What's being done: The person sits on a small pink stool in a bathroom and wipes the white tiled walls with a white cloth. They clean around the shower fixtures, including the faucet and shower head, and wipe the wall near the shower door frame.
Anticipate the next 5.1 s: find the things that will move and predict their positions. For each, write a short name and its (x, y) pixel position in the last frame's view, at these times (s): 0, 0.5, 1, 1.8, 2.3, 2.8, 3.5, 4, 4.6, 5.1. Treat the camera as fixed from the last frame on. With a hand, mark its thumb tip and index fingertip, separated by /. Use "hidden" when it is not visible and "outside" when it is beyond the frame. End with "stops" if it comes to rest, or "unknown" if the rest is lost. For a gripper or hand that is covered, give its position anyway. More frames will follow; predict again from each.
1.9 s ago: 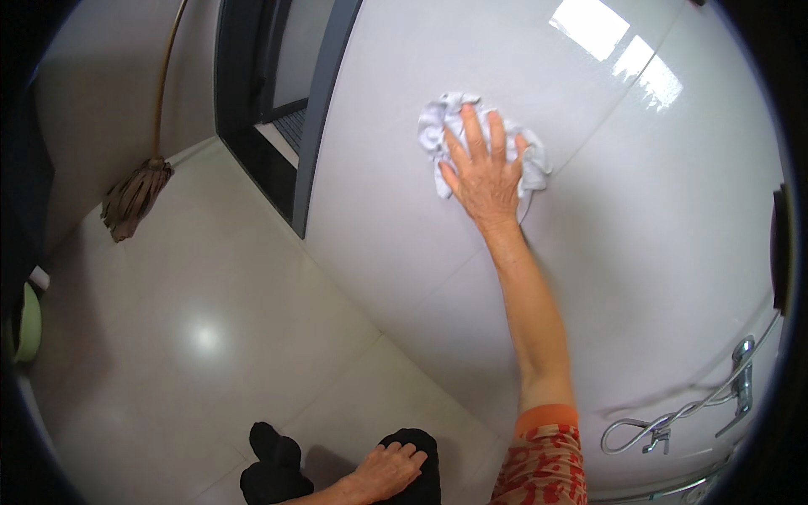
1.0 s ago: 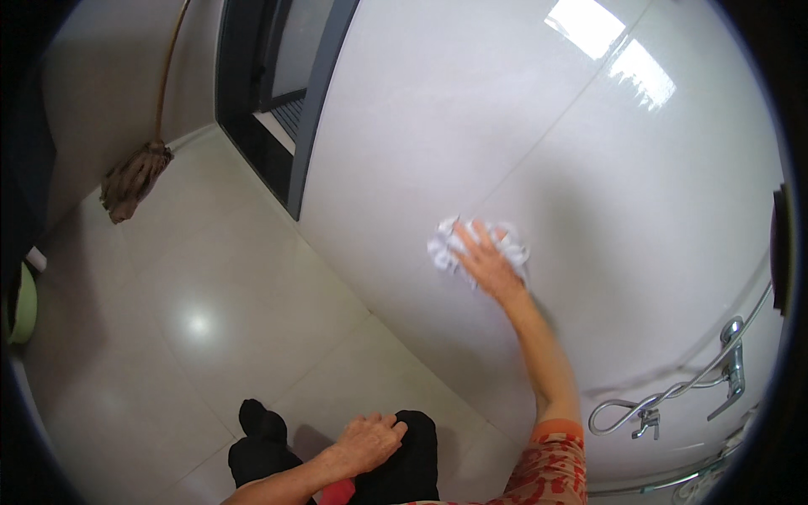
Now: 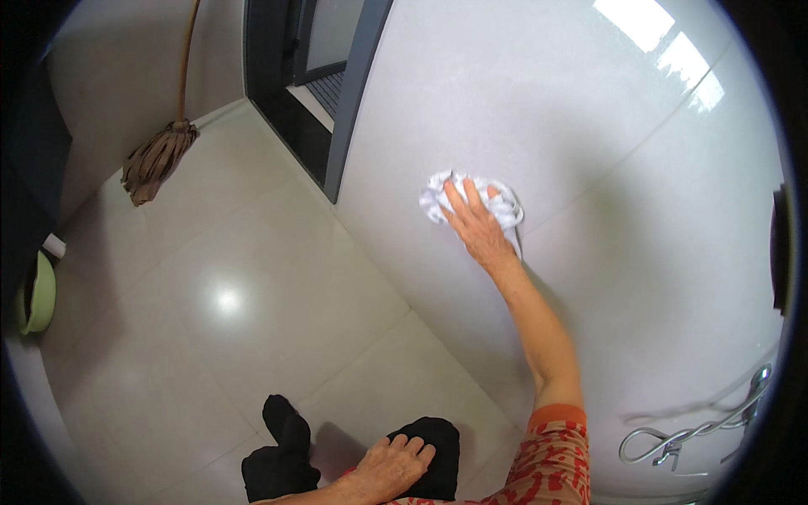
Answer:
white cloth: (472, 205) (499, 281) (569, 154) (498, 324) (456, 233) (424, 224) (469, 331) (438, 226) (433, 286) (424, 265)
left hand: (424, 471)/(427, 452) (419, 480)/(424, 461) (423, 478)/(428, 461) (425, 493)/(435, 471) (367, 504)/(370, 488) (358, 490)/(359, 466) outside/(365, 482) (351, 498)/(351, 480) (298, 459)/(297, 442) (191, 365)/(188, 352)
right hand: (468, 222)/(446, 208) (497, 296)/(485, 286) (547, 147)/(539, 126) (492, 332)/(481, 318) (454, 251)/(439, 236) (425, 241)/(407, 226) (471, 333)/(462, 320) (436, 244)/(417, 232) (439, 296)/(429, 279) (421, 277)/(410, 261)

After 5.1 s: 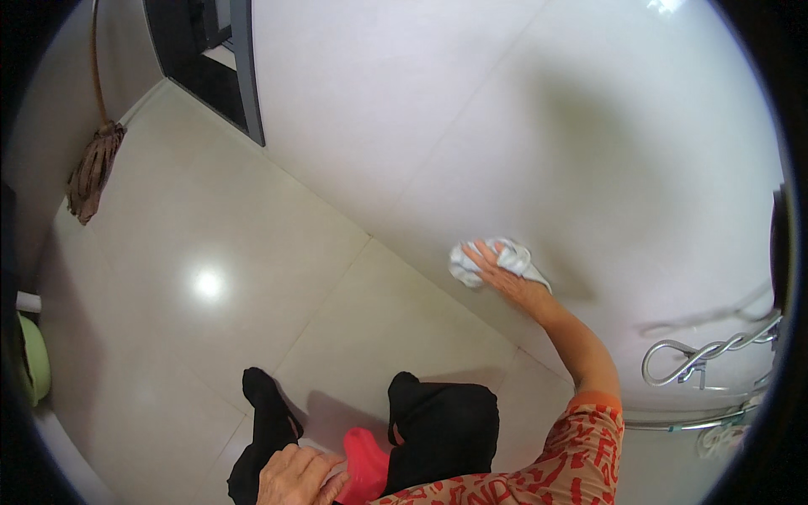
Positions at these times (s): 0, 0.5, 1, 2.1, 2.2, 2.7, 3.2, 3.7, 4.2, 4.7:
white cloth: (494, 261) (388, 197) (411, 236) (317, 164) (327, 175) (373, 207) (299, 137) outside outside outside
left hand: (337, 470)/(333, 461) (275, 487)/(267, 473) (125, 409)/(118, 395) (137, 426)/(128, 395) (131, 417)/(124, 385) (63, 289)/(63, 271) (47, 258)/(51, 244) (51, 254)/(53, 242) (55, 267)/(59, 254) (77, 228)/(83, 213)
right hand: (492, 273)/(478, 258) (396, 217)/(374, 200) (414, 253)/(385, 235) (329, 183)/(309, 163) (337, 192)/(318, 173) (370, 219)/(344, 196) (295, 149)/(272, 123) outside (223, 7)/outside (214, 9)/(197, 1)

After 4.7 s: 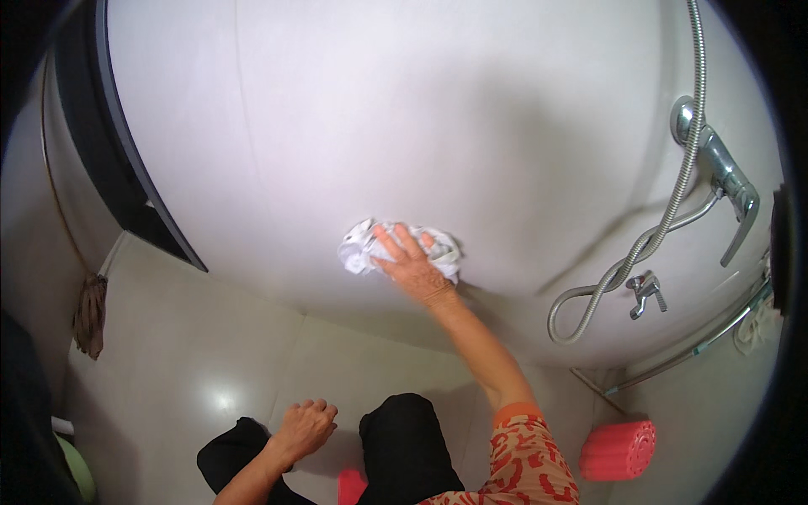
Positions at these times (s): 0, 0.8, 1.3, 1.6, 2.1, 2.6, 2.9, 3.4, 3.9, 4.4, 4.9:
white cloth: (400, 250) (419, 55) (271, 58) (254, 88) (251, 188) (230, 66) (215, 107) (240, 211) (236, 100) (213, 115) (192, 135)
left hand: (334, 427)/(330, 415) (331, 408)/(325, 396) (317, 407)/(310, 395) (326, 415)/(317, 403) (314, 406)/(307, 390) (312, 393)/(307, 380) (308, 399)/(301, 384) (297, 398)/(291, 385) (298, 387)/(292, 376) (294, 356)/(288, 346) (246, 327)/(247, 320)
right hand: (398, 260)/(378, 252) (390, 47)/(416, 7) (256, 65)/(242, 40) (242, 112)/(223, 89) (254, 198)/(237, 196) (225, 68)/(207, 58) (208, 121)/(188, 112) (245, 226)/(226, 227) (230, 120)/(211, 111) (209, 130)/(193, 125) (194, 148)/(178, 142)

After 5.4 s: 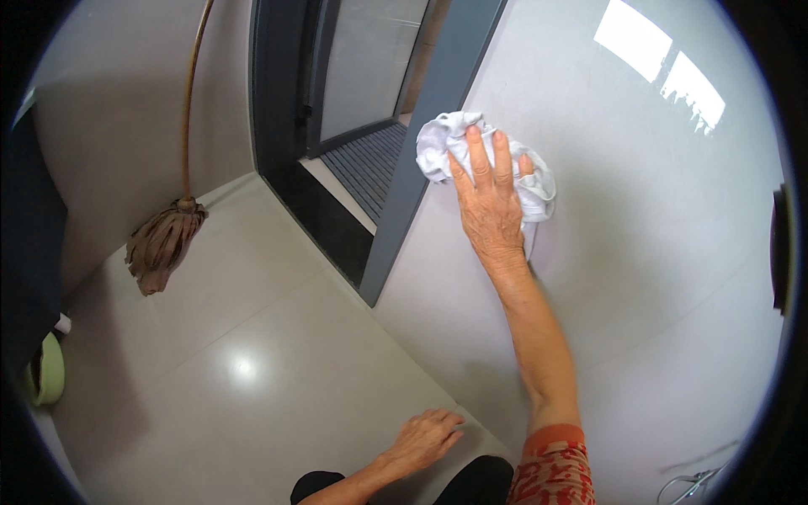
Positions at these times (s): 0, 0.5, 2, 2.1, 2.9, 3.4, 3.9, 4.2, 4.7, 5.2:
white cloth: (485, 164) (442, 276) (418, 248) (414, 251) (439, 294) (401, 267) (393, 326) (431, 304) (503, 239) (474, 181)
left hand: (460, 432)/(460, 420) (454, 419)/(453, 405) (453, 244)/(419, 223) (446, 246)/(413, 227) (479, 292)/(443, 268) (438, 264)/(398, 242) (395, 305)/(375, 312) (459, 296)/(418, 284) (526, 294)/(539, 260) (510, 234)/(498, 193)
right hand: (467, 182)/(455, 161) (442, 295)/(427, 279) (621, 300)/(648, 270) (620, 301)/(648, 270) (614, 298)/(644, 270) (625, 302)/(657, 275) (618, 302)/(655, 272) (608, 303)/(645, 275) (636, 310)/(662, 289) (636, 315)/(663, 294)

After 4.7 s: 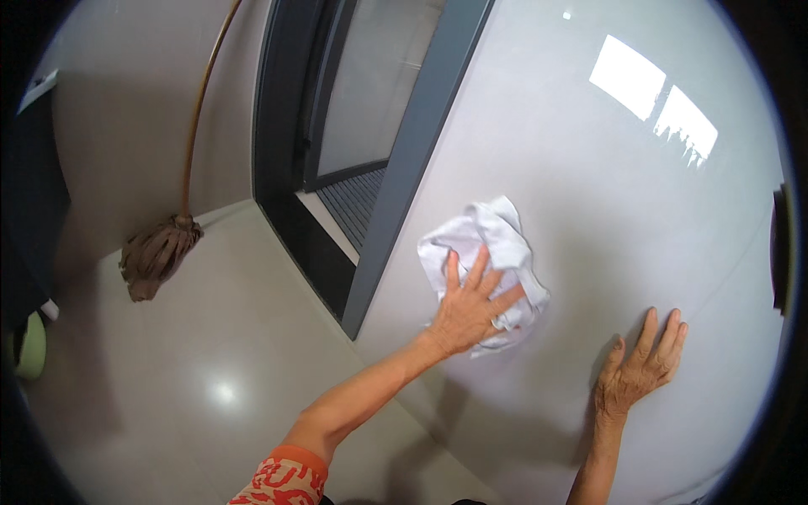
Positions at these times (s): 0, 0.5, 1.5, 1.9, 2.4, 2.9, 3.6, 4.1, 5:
white cloth: (482, 270) (452, 209) (613, 261) (518, 98) (622, 113) (696, 291) (683, 221) (742, 281) (749, 300)
left hand: (508, 329)/(521, 291) (489, 263)/(476, 221) (605, 314)/(643, 292) (565, 144)/(532, 74) (653, 162)/(650, 95) (680, 346)/(718, 317) (631, 201)/(624, 140) (628, 219)/(635, 157) (636, 228)/(646, 167)
right hand: (627, 335)/(655, 309) (627, 341)/(657, 315) (622, 357)/(652, 327) (670, 350)/(698, 329) (664, 350)/(692, 329) (693, 386)/(723, 365) (633, 235)/(673, 205) (734, 268)/(761, 254) (741, 282)/(767, 265)

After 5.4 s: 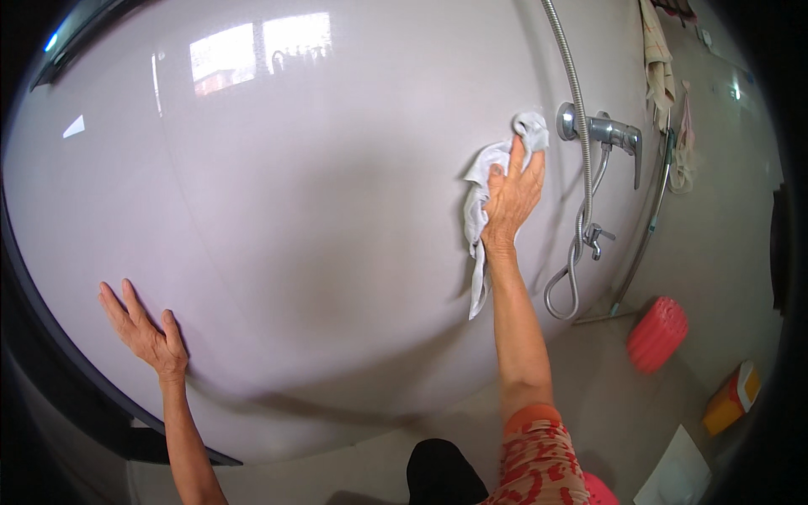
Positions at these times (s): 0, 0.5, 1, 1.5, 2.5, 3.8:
white cloth: (500, 184) (384, 199) (295, 335) (485, 263) (240, 185) (141, 183)
left hand: (164, 306)/(124, 280) (174, 293)/(129, 280) (171, 297)/(138, 277) unknown
right hand: (489, 167)/(519, 140) (359, 184)/(389, 141) (276, 343)/(263, 321) (473, 251)/(500, 229) (221, 191)/(202, 149) (116, 206)/(101, 154)

